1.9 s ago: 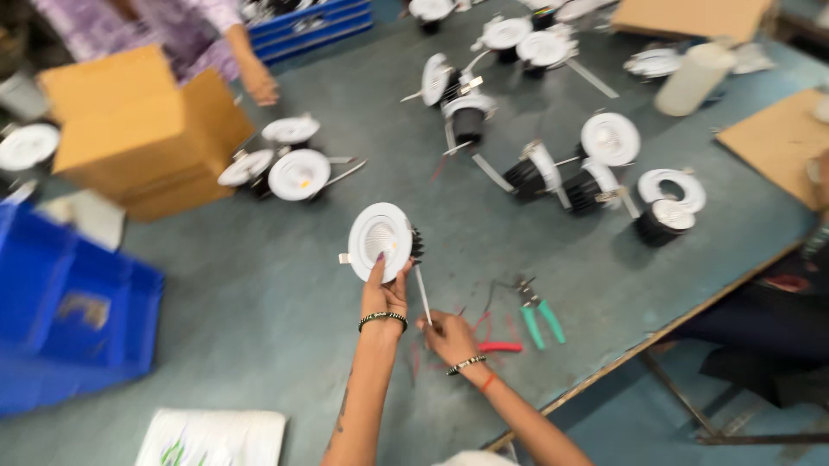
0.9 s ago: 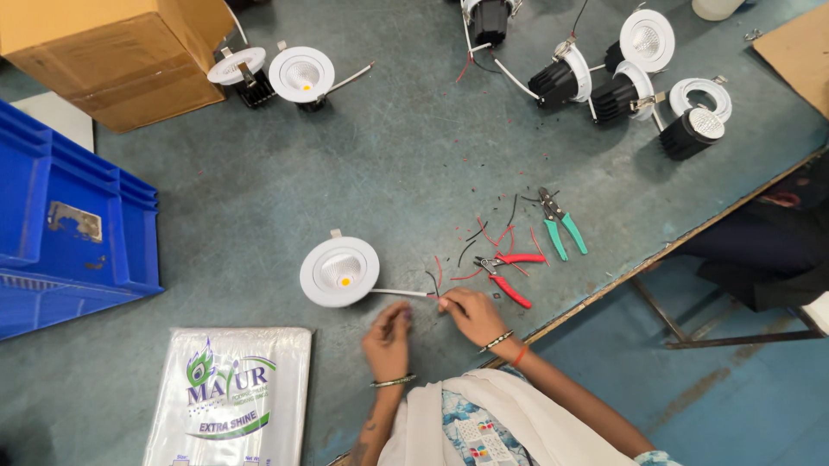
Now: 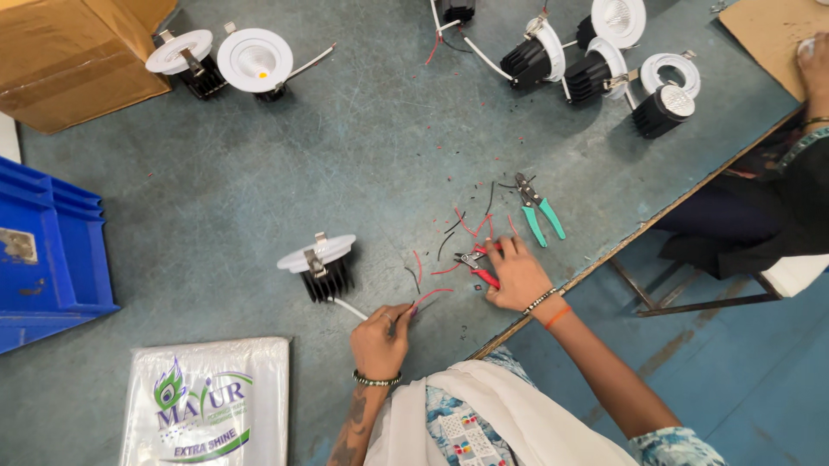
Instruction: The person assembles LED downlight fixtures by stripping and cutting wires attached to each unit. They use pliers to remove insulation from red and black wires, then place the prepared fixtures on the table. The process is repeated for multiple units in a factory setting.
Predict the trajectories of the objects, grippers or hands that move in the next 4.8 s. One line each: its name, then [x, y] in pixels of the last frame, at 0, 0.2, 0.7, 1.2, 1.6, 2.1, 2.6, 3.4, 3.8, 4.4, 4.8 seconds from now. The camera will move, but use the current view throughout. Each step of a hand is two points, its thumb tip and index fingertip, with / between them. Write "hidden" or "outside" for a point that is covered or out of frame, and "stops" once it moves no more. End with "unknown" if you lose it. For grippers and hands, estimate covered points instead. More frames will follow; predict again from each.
white LED downlight with black heat sink: [321, 265] [330, 280] [332, 286] [334, 289] [332, 292] [334, 292] [336, 290] [335, 294] [321, 300] stops
red-handled wire cutters: [479, 265] [484, 260] [473, 282] [449, 305] [449, 305] [448, 304] [464, 284] [471, 282] stops
green-handled wire stripper: [536, 207] [536, 207] [536, 207] [536, 207] [536, 207] [536, 207] [536, 207] [536, 207] [536, 207] [539, 219] [478, 265]
left hand: [406, 311]/[406, 308] [409, 314]/[410, 308] [408, 304]/[411, 296] [407, 304]/[413, 296] [406, 305]/[412, 295] [408, 304]/[413, 295] [409, 306]/[413, 294] [403, 315]/[404, 310] [392, 316]/[392, 307] [386, 309]/[386, 299] [378, 307]/[381, 298]
right hand: [490, 289]/[489, 240] [496, 284]/[488, 240] [465, 299]/[471, 265] [440, 331]/[445, 289] [440, 329]/[442, 291] [442, 328]/[448, 293] [459, 299]/[469, 269] [421, 308]/[419, 306] [484, 250]/[495, 238] [535, 223]/[545, 217] [471, 271]/[457, 256]

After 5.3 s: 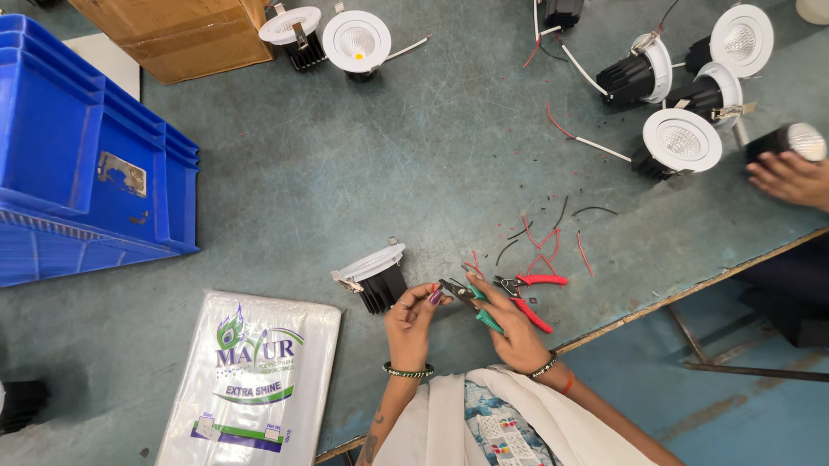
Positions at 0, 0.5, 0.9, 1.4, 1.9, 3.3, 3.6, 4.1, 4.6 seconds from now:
right hand: [489, 322]/[465, 297] [503, 318]/[475, 295] [490, 315]/[484, 294] [490, 316]/[485, 295] [474, 318]/[492, 301] [505, 320]/[477, 293] [511, 315]/[481, 291] [505, 313]/[483, 290] [480, 319]/[494, 302]

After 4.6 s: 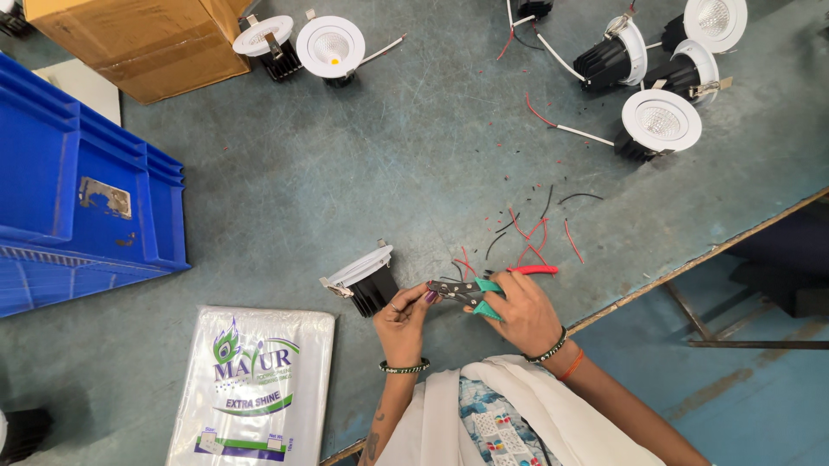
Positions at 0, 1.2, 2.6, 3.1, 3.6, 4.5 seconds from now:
white LED downlight with black heat sink: [364, 278] [368, 276] [421, 229] outside outside outside
white LED downlight with black heat sink: [613, 57] [613, 57] [613, 57] [613, 57] [613, 57] [613, 89]
green-handled wire stripper: [473, 294] [588, 223] [549, 222] hidden hidden [542, 225]
left hand: [428, 295]/[428, 283] [348, 291]/[300, 274] [422, 236]/[416, 214] outside outside [617, 97]/[607, 60]
right hand: [473, 313]/[486, 295] [584, 233]/[595, 223] [551, 218]/[561, 213] unknown

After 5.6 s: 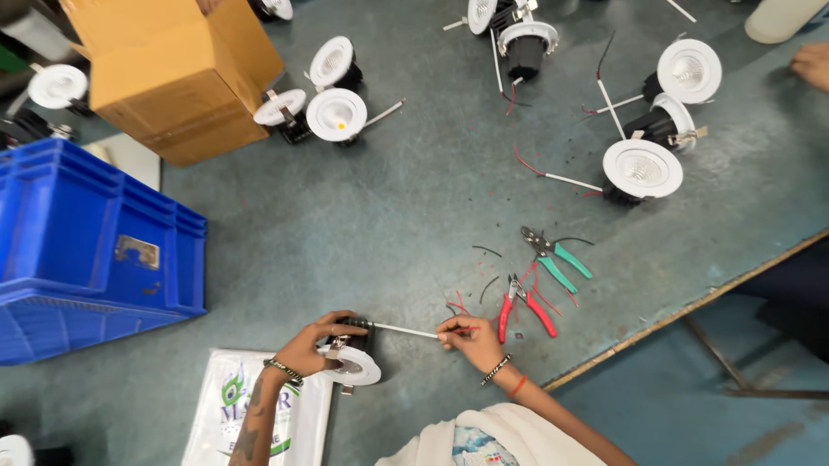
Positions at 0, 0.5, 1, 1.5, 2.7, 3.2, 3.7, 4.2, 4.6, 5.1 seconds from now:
red-handled wire cutters: [521, 303] [521, 303] [506, 302] [506, 302] [508, 310] [472, 346] [469, 346] [466, 344] [462, 345] [458, 344]
left hand: [342, 367]/[365, 330] [396, 355]/[407, 333] [427, 334]/[432, 327] [428, 335]/[430, 328] [432, 336]/[435, 328] stops
right hand: [441, 335]/[439, 331] [451, 343]/[448, 336] [486, 319]/[507, 292] [489, 325]/[521, 289] [510, 326]/[506, 292] [467, 358]/[459, 322] [469, 358]/[459, 323] [469, 357]/[459, 325] [464, 357]/[458, 326] [453, 353]/[461, 332]

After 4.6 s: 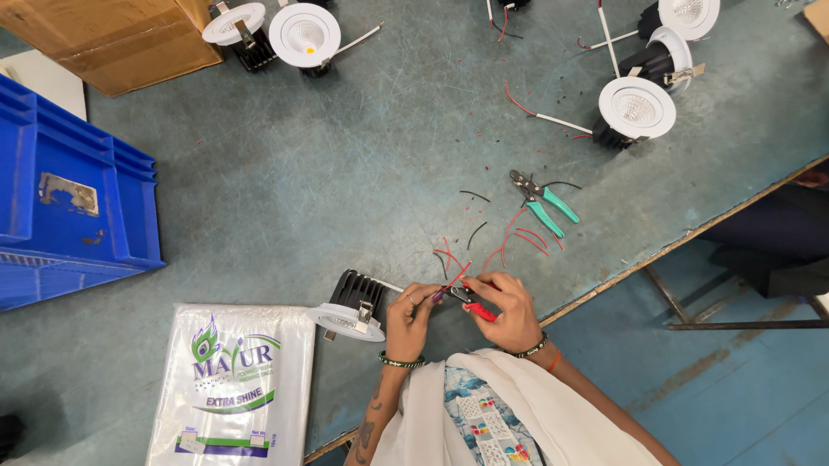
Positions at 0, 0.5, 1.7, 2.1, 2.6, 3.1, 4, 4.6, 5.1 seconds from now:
red-handled wire cutters: [475, 302] [473, 298] [536, 292] stops
green-handled wire stripper: [539, 199] [539, 199] [539, 199] [536, 199] [548, 204] [547, 231] [453, 290] [459, 293] [473, 279]
left hand: [435, 295]/[441, 287] [434, 295]/[440, 286] [428, 296]/[429, 290] [427, 298]/[429, 291] [427, 299]/[428, 292] [418, 291]/[419, 285] stops
right hand: [470, 311]/[465, 280] [458, 308]/[465, 286] [453, 286]/[454, 286] [536, 222]/[549, 208] [557, 218]/[567, 211] [535, 245]/[528, 225] [478, 307]/[457, 288] [455, 312]/[475, 294] [462, 292]/[470, 281]

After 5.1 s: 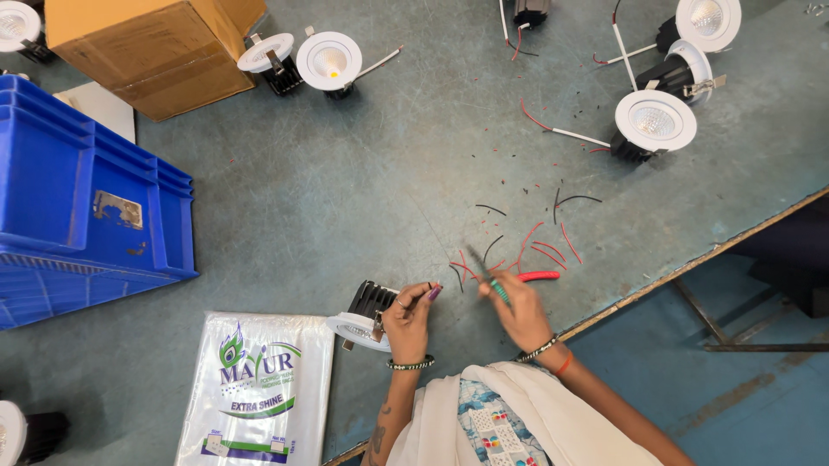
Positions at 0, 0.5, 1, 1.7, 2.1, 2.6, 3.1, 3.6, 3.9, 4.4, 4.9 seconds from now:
green-handled wire stripper: [491, 281] [472, 289] [476, 287] [476, 291] [475, 288] [476, 288] [476, 288] [477, 293] [478, 291] [483, 288] [479, 283]
left hand: [432, 294]/[432, 287] [434, 298]/[436, 287] [435, 297]/[437, 287] [435, 296]/[436, 286] [435, 296]/[436, 288] [433, 296]/[434, 288] [434, 297]/[435, 289] [434, 295]/[435, 287] [436, 293]/[436, 285] [438, 281]/[441, 271] [436, 279]/[440, 267]
right hand: [480, 293]/[488, 283] [508, 311]/[479, 286] [509, 318]/[483, 281] [483, 312]/[491, 294] [491, 309]/[487, 287] [486, 308]/[488, 291] [488, 307]/[489, 290] [481, 313]/[493, 296] [479, 310]/[492, 294] [478, 300]/[487, 304] [483, 287]/[484, 298]

